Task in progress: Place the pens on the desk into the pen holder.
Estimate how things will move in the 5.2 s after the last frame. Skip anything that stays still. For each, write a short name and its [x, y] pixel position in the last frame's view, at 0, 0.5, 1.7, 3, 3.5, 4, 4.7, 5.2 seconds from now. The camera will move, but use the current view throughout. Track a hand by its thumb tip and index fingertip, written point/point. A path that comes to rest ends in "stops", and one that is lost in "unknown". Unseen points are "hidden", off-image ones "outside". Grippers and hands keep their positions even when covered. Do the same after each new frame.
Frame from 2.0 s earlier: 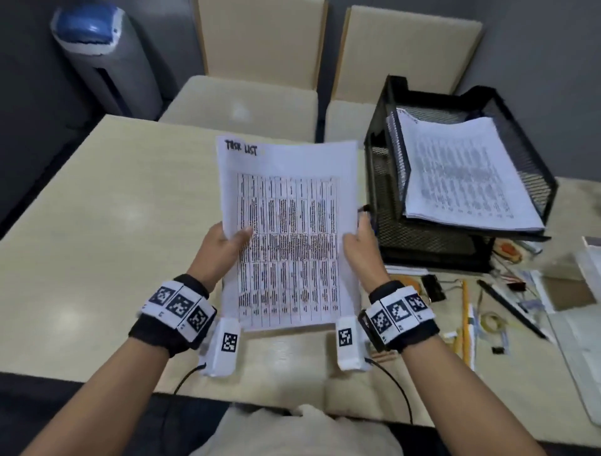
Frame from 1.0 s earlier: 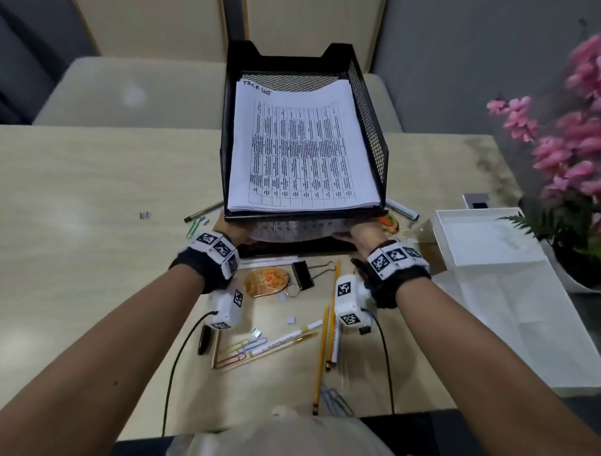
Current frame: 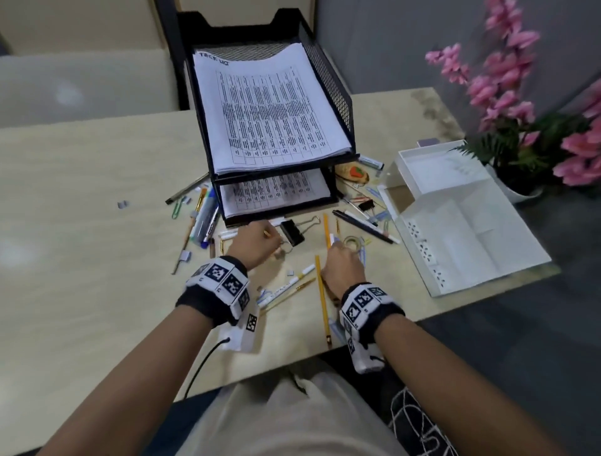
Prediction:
yellow pencil: [328, 235] [325, 228] [258, 218] [352, 166] [308, 175] [384, 171] [484, 194] [484, 189]
yellow pencil with eraser: [323, 299] [323, 299] [261, 223] [350, 163] [306, 173] [382, 168] [483, 196] [486, 192]
white pen with printed lettering: [289, 284] [289, 284] [291, 284] [359, 144] [314, 163] [399, 146] [491, 181] hidden
thin gold paintbrush: [289, 294] [289, 294] [289, 294] hidden [301, 276] [441, 218] [557, 247] [559, 249]
left hand: [280, 235]/[279, 239] [299, 229]/[296, 244] [275, 193]/[277, 209] [361, 160]/[354, 187] [318, 175]/[312, 196] [397, 161]/[391, 189] [501, 192]/[483, 199] [478, 189]/[472, 166]
right hand: [331, 260]/[335, 249] [337, 250]/[331, 251] [319, 267]/[305, 267] [329, 279]/[320, 263] [310, 262]/[300, 250] [436, 204]/[432, 206] [566, 246]/[558, 248] [556, 236]/[552, 228]

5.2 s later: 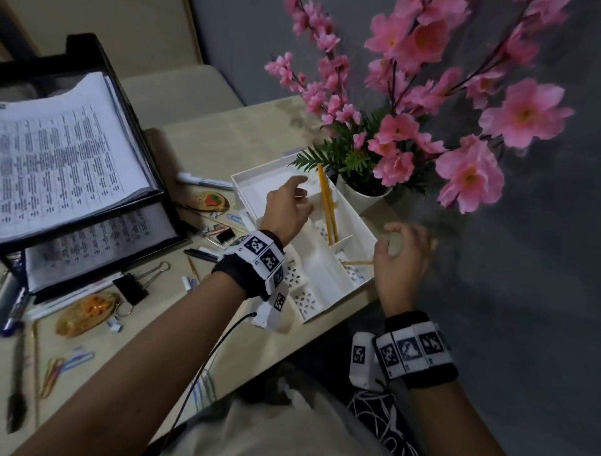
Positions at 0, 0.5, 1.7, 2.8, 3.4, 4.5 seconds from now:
slim black pen: [202, 255] [208, 259] [190, 281] [359, 197] [323, 203] [323, 200]
white pen with dark tip: [215, 258] [215, 258] [163, 273] [293, 190] [315, 194] hidden
left hand: [311, 203]/[305, 179] [166, 255]/[174, 257] [169, 252]/[176, 259] [297, 182]/[298, 191] [307, 191]/[305, 176] [158, 231]/[169, 231]
right hand: [384, 240]/[383, 231] [241, 265]/[234, 257] [201, 295]/[202, 294] [341, 202]/[336, 210] [330, 223]/[335, 223] [219, 194]/[224, 182]

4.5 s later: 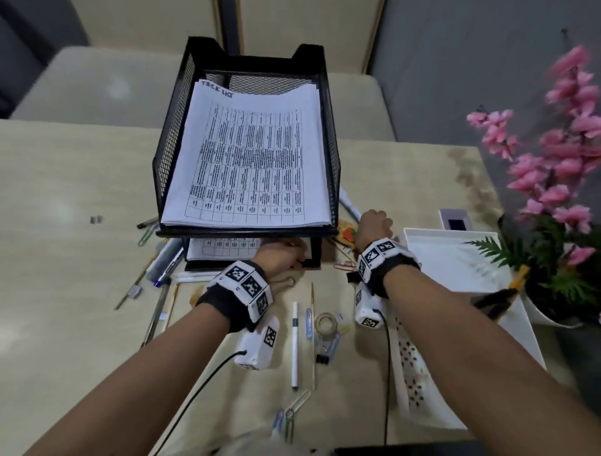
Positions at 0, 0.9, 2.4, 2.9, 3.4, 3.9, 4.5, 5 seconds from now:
thick white marker: [350, 206] [273, 271] [408, 264] [540, 311] [501, 303] [499, 319] stops
thin wooden paintbrush: [313, 334] [313, 334] [413, 306] [590, 411] [551, 396] [546, 419] stops
white pen with grey band: [295, 344] [295, 344] [295, 344] [295, 344] [295, 344] [289, 341] [282, 337] [141, 270]
left hand: [301, 251]/[310, 253] [285, 280]/[290, 283] [423, 284]/[409, 295] [572, 310]/[546, 314] [506, 323]/[493, 322] [348, 315]/[343, 323] [223, 320]/[229, 332] [153, 266]/[161, 279]
right hand: [362, 229]/[370, 219] [322, 342]/[319, 332] [389, 328]/[390, 358] [546, 389]/[531, 387] [540, 387]/[548, 386] [412, 328]/[405, 318] [278, 346]/[285, 351] [251, 279]/[259, 279]

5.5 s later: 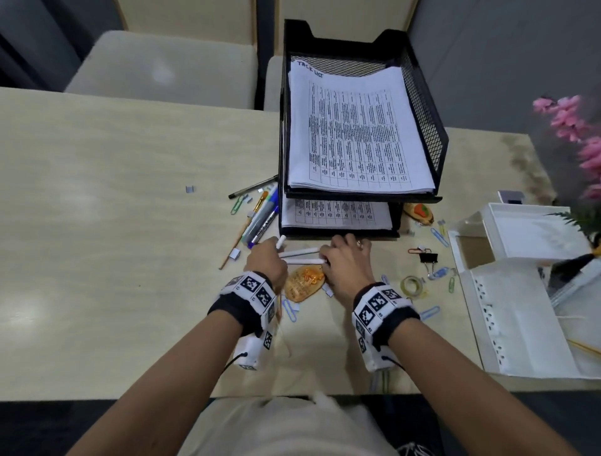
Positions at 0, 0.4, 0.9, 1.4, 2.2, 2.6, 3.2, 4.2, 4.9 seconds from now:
white pen with grey band: [280, 244] [289, 243] [249, 254] [414, 240] [594, 255] hidden hidden hidden hidden
slim white pen: [300, 252] [306, 239] [264, 247] [437, 233] [594, 268] hidden hidden hidden hidden
slim white pen: [303, 261] [303, 261] [299, 251] [462, 267] outside outside [587, 283] hidden hidden
blue capped pen: [264, 226] [264, 226] [264, 226] [264, 226] [264, 226] [264, 226] [264, 226] [275, 215] [209, 222]
left hand: [279, 260]/[280, 251] [303, 252]/[301, 247] [262, 235]/[273, 242] [425, 242]/[420, 263] [598, 265]/[595, 254] [575, 271]/[562, 247] [530, 274]/[558, 237] [206, 248]/[212, 247] [221, 200]/[224, 210]
right hand: [327, 261]/[322, 253] [310, 234]/[309, 230] [324, 257]/[323, 249] [478, 228]/[478, 239] outside outside [600, 272]/outside [255, 236]/[263, 240] [263, 262]/[254, 261]

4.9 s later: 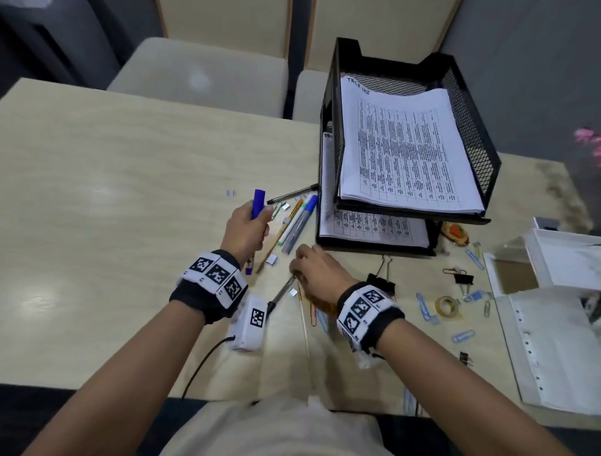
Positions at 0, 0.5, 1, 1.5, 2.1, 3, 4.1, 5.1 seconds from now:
blue capped pen: [254, 226] [235, 241] [234, 229] [383, 277] outside outside outside outside
black capped ballpoint pen: [281, 293] [280, 226] [241, 207] [407, 272] outside outside outside outside
grey marker with blue cap: [300, 224] [300, 224] [304, 213] [483, 291] outside outside outside outside
pale mint white pen: [292, 224] [292, 224] [292, 224] [292, 224] [292, 224] [292, 224] [292, 224] [265, 232]
left hand: [268, 205]/[271, 216] [248, 216]/[258, 209] [245, 211]/[249, 218] [419, 271]/[408, 286] outside outside [346, 235]/[351, 240] [265, 205]/[272, 222]
right hand: [300, 270]/[290, 267] [290, 250]/[289, 252] [292, 238]/[297, 236] [449, 309]/[459, 307] outside outside [394, 217]/[376, 212] [282, 254]/[280, 241]

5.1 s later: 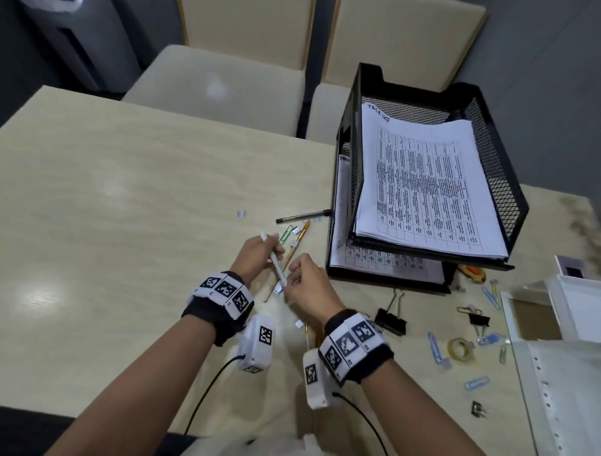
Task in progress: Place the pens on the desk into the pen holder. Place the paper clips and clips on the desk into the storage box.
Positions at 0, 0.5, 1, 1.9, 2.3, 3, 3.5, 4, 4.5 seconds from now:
pale mint white pen: [274, 260] [245, 244] [281, 230] outside outside outside hidden hidden hidden
paintbrush with orange bristles: [289, 256] [292, 263] [303, 271] outside outside outside outside hidden hidden
thin pale paintbrush with gold tip: [307, 338] [309, 345] [311, 353] [573, 360] outside outside outside hidden hidden
left hand: [275, 232]/[282, 250] [261, 242]/[268, 250] [294, 207]/[304, 235] outside outside outside [484, 314]/[463, 312] [292, 217]/[288, 217] [292, 235]/[284, 224]
right hand: [290, 284]/[289, 271] [286, 271]/[289, 275] [306, 341]/[316, 335] [594, 367]/outside outside outside outside [377, 315]/[391, 298] [378, 328]/[391, 318]

